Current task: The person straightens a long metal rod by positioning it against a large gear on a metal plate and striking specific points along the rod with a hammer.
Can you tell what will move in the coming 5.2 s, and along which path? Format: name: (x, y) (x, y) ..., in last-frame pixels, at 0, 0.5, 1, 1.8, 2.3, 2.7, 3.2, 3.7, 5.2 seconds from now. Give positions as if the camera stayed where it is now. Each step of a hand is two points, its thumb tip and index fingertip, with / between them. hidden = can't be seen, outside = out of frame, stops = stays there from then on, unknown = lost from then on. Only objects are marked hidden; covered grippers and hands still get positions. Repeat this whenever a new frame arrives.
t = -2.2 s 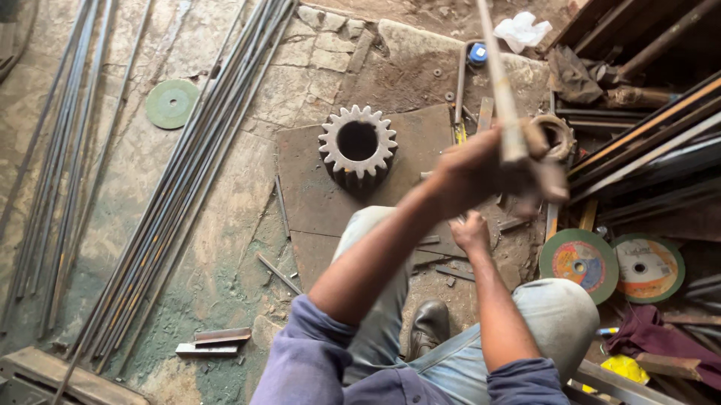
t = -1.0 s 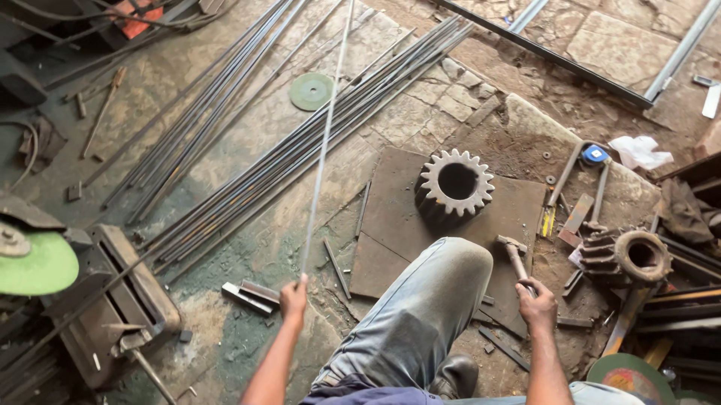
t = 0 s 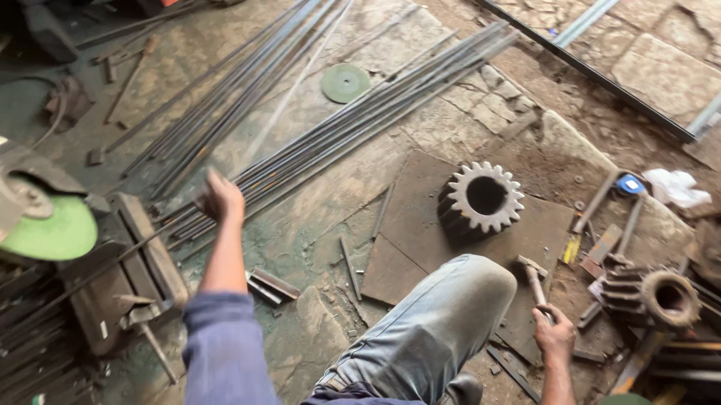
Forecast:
long thin metal rod: (295, 88) hidden hidden (319, 42) stops
long thin metal rod: (344, 152) (344, 152) (344, 152) (372, 159) (420, 170) (451, 196) (468, 186) (482, 183) (691, 176)
hammer: (537, 288) (536, 278) (538, 280) (537, 285) (531, 282) (528, 281) (527, 276) (526, 281) hidden
left hand: (225, 177)/(209, 167) (290, 202)/(282, 196) (299, 213)/(279, 193) (307, 221)/(297, 217) (355, 262)/(347, 270) (368, 272)/(360, 275) (380, 239)/(379, 233) (328, 259)/(330, 255) (673, 243)/(679, 271)
right hand: (535, 305)/(541, 300) (536, 297)/(541, 293) (549, 303)/(555, 298) (536, 301)/(542, 300) (521, 295)/(529, 294) (524, 296)/(530, 293) (524, 302)/(529, 297) (520, 299)/(524, 296) (534, 307)/(544, 316)

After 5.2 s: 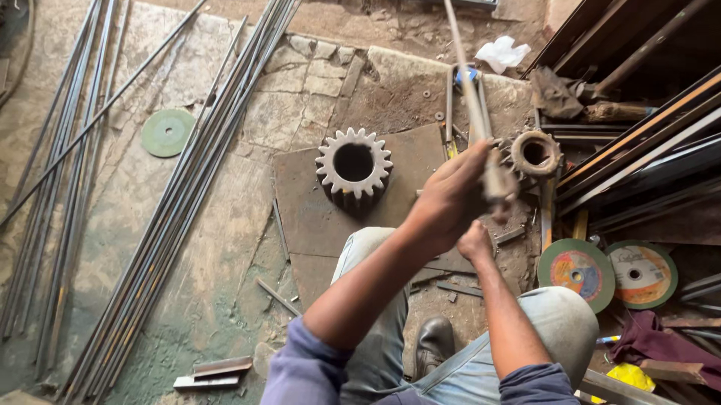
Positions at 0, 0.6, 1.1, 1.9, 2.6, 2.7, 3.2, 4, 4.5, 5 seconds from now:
long thin metal rod: (464, 70) (480, 61) (398, 79) (401, 76) (393, 68) (385, 91) (388, 83) (395, 62) (396, 60) (390, 81)
hammer: hidden (439, 203) (435, 218) (451, 154) (402, 183) (406, 201) (427, 201) (434, 192) (434, 195) (429, 196)
left hand: (479, 144)/(498, 163) (496, 107)/(526, 145) (362, 196)/(367, 214) (340, 210)/(340, 219) (332, 212)/(329, 216) (330, 209)/(329, 216) (313, 207)/(312, 216) (322, 212)/(316, 220) (331, 201)/(326, 209) (330, 200)/(329, 205)
right hand: (454, 224)/(466, 224) (454, 225)/(461, 218) (430, 231)/(445, 225) (452, 202)/(445, 212) (406, 216)/(417, 208) (405, 227)/(416, 219) (420, 212)/(417, 204) (433, 185)/(428, 183) (435, 191)/(427, 193) (438, 192)/(428, 194)

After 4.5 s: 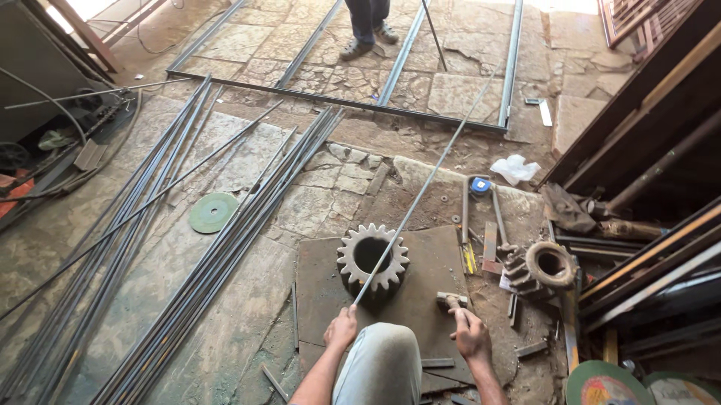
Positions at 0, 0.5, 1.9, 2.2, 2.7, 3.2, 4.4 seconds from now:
long thin metal rod: (428, 180) (421, 197) (355, 299) (355, 299) (355, 299) (355, 299) (412, 202)
left hand: (353, 304)/(347, 311) (352, 303)/(350, 308) (336, 261)/(128, 172) (277, 216)/outside (140, 203)/(28, 138) (116, 221)/(45, 141) (358, 298)/(346, 284)

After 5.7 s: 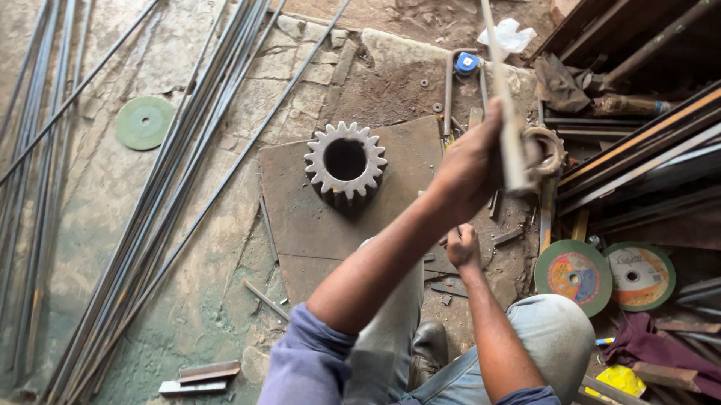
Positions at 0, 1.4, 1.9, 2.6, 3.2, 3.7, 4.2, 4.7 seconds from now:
long thin metal rod: (497, 65) (345, 178) (348, 186) (333, 219) (335, 202) (276, 204) (392, 159) (302, 234)
hammer: (454, 228) (425, 244) (430, 224) (398, 168) (385, 195) (400, 200) (420, 237) (425, 221)
left hand: (489, 107)/(520, 131) (325, 219)/(324, 221) (327, 229)/(327, 227) (321, 244)/(319, 242) (316, 244)/(315, 243) (296, 184)/(295, 185) (402, 134)/(396, 138) (289, 253)/(294, 237)
right hand: (450, 221)/(441, 235) (423, 244)/(416, 261) (428, 233)/(423, 247) (408, 207)/(408, 197) (400, 220)/(404, 215) (406, 223)/(412, 223) (418, 240)/(423, 236) (430, 233)/(427, 248)

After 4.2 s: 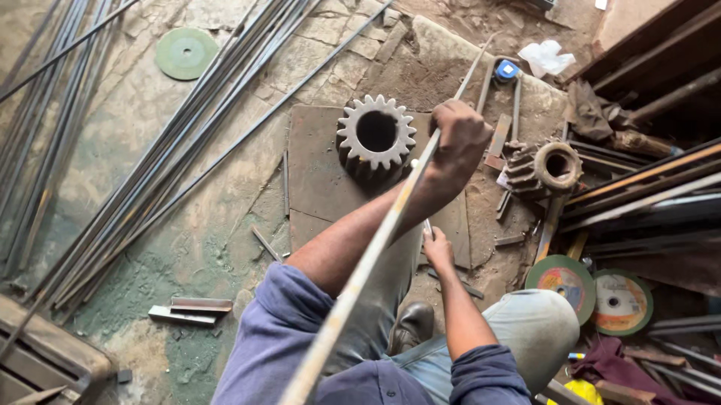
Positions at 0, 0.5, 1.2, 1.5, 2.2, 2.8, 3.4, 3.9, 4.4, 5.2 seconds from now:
long thin metal rod: (434, 144) (321, 195) (317, 218) (305, 235) (402, 114) (445, 81) (548, 70) (536, 59) (416, 96) (366, 169)
hammer: (428, 228) (438, 214) (422, 166) (436, 141) (422, 197) (420, 193) (415, 182) (416, 181) (422, 194) (425, 200)
left hand: (454, 121)/(448, 124) (304, 211)/(313, 196) (266, 268)/(269, 261) (248, 293)/(249, 285) (337, 203)/(330, 196) (388, 184)/(386, 199) (557, 100)/(566, 136) (541, 95)/(562, 118) (332, 225)/(330, 227) (362, 175)/(353, 181)
right hand: (426, 231)/(431, 229) (440, 226)/(432, 240) (433, 195)/(437, 200) (438, 190)/(432, 190) (430, 226)/(435, 230) (427, 220)/(430, 224) (422, 230)/(432, 231) (427, 227)/(435, 229) (430, 222)/(440, 219) (431, 230)/(430, 233)

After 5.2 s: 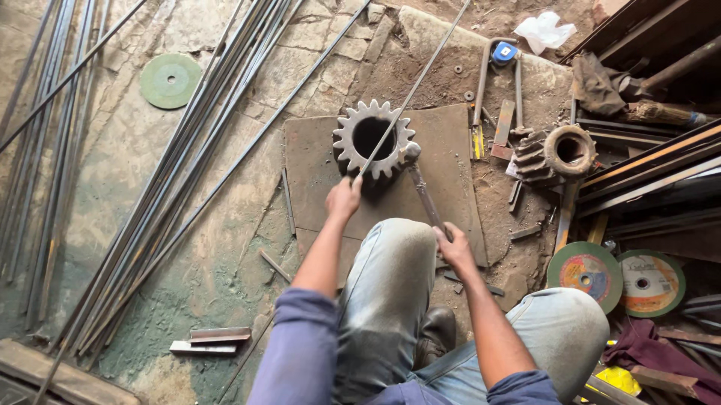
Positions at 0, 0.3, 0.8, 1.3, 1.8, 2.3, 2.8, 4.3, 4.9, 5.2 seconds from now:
long thin metal rod: (363, 171) (359, 177) (327, 222) (300, 256) (305, 221) (336, 154) (328, 148) (391, 64) (449, 65) (455, 59)
hammer: (426, 197) (426, 195) (433, 161) (429, 152) (411, 182) (415, 201) (419, 202) (443, 185) stops
left hand: (359, 178)/(350, 185) (350, 187)/(348, 187) (302, 255)/(301, 258) (268, 300)/(265, 298) (259, 281)/(253, 281) (307, 211)/(301, 199) (279, 261)/(272, 265) (304, 193)/(317, 202) (407, 189)/(426, 200) (410, 201)/(432, 207)
right hand: (435, 227)/(435, 231) (433, 224)/(431, 239) (441, 200)/(433, 210) (441, 189)/(432, 204) (407, 211)/(416, 207) (404, 230)/(417, 228) (400, 225)/(412, 221) (464, 185)/(451, 180) stops

